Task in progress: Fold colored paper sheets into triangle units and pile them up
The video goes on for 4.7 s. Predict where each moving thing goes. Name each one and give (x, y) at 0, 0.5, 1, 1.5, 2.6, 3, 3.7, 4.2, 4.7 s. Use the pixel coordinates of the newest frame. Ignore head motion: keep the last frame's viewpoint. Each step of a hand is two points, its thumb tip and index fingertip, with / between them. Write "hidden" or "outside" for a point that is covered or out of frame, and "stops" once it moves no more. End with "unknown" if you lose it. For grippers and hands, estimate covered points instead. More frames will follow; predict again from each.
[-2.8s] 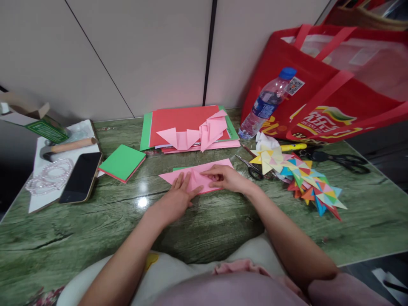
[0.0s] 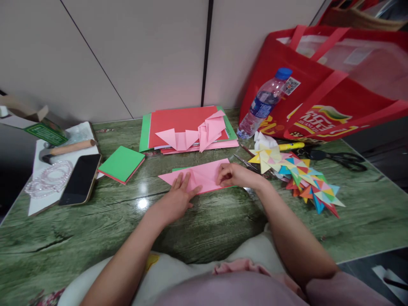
right hand: (220, 186)/(217, 186) (219, 186)/(217, 186) (224, 186)/(220, 186) (207, 186)/(210, 190) (203, 175)/(194, 173) (210, 181)/(209, 184) (201, 176)/(198, 178) (200, 172)/(192, 163) (208, 181)/(205, 180)

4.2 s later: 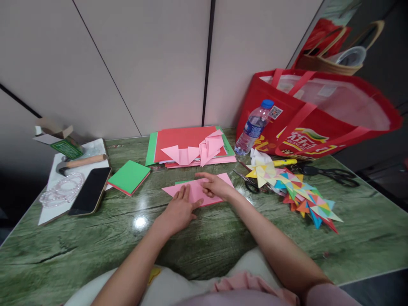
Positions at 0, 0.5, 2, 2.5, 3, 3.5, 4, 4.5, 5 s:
pink paper strip with a pointed end: (199, 190) (199, 190) (200, 193) (201, 191) (204, 188) (203, 192) (203, 193) (205, 194) (207, 194)
left hand: (193, 218)/(202, 202) (194, 210)/(200, 196) (189, 210)/(189, 200) (184, 205)/(189, 205) (190, 200)/(197, 193) (197, 211)/(197, 197) (196, 221)/(198, 201) (197, 221)/(197, 199) (197, 223)/(194, 201)
right hand: (202, 185)/(195, 176) (209, 194)/(207, 193) (212, 208)/(200, 187) (210, 210)/(201, 192) (204, 200)/(202, 204) (202, 205)/(206, 207) (200, 205)/(204, 204) (200, 199)/(199, 200) (201, 200)/(194, 196)

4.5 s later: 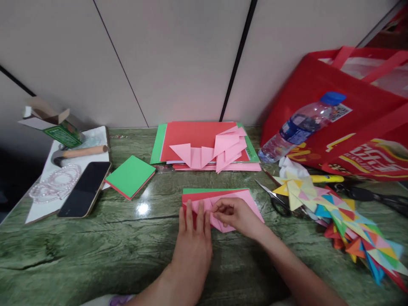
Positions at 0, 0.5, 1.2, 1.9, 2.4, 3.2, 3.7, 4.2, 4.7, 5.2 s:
left hand: (207, 241)/(209, 213) (207, 244)/(205, 214) (205, 239)/(206, 213) (204, 241)/(207, 215) (204, 241)/(207, 215) (205, 242)/(206, 216) (203, 240)/(206, 215) (199, 237)/(204, 213) (200, 244)/(191, 215) (206, 277)/(208, 214)
right hand: (213, 216)/(212, 215) (214, 216)/(205, 208) (216, 214)/(206, 206) (216, 215)/(206, 207) (216, 216)/(205, 205) (216, 217)/(205, 206) (216, 217)/(206, 205) (215, 217)/(206, 204) stops

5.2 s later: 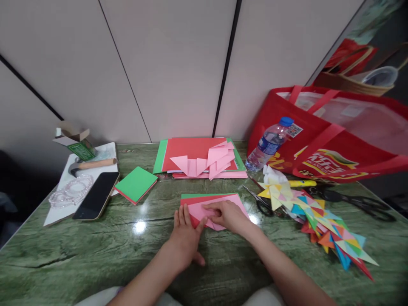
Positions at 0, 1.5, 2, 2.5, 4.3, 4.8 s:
pink paper strip with a pointed end: (213, 209) (217, 210) (210, 209) (204, 212) (200, 207) (201, 206)
left hand: (203, 272)/(204, 216) (204, 246)/(210, 216) (197, 237)/(199, 212) (195, 226)/(199, 206) (202, 238)/(212, 211) (201, 238)/(212, 212)
right hand: (210, 217)/(203, 206) (239, 206)/(236, 199) (229, 201)/(226, 202) (221, 218)/(216, 217) unknown

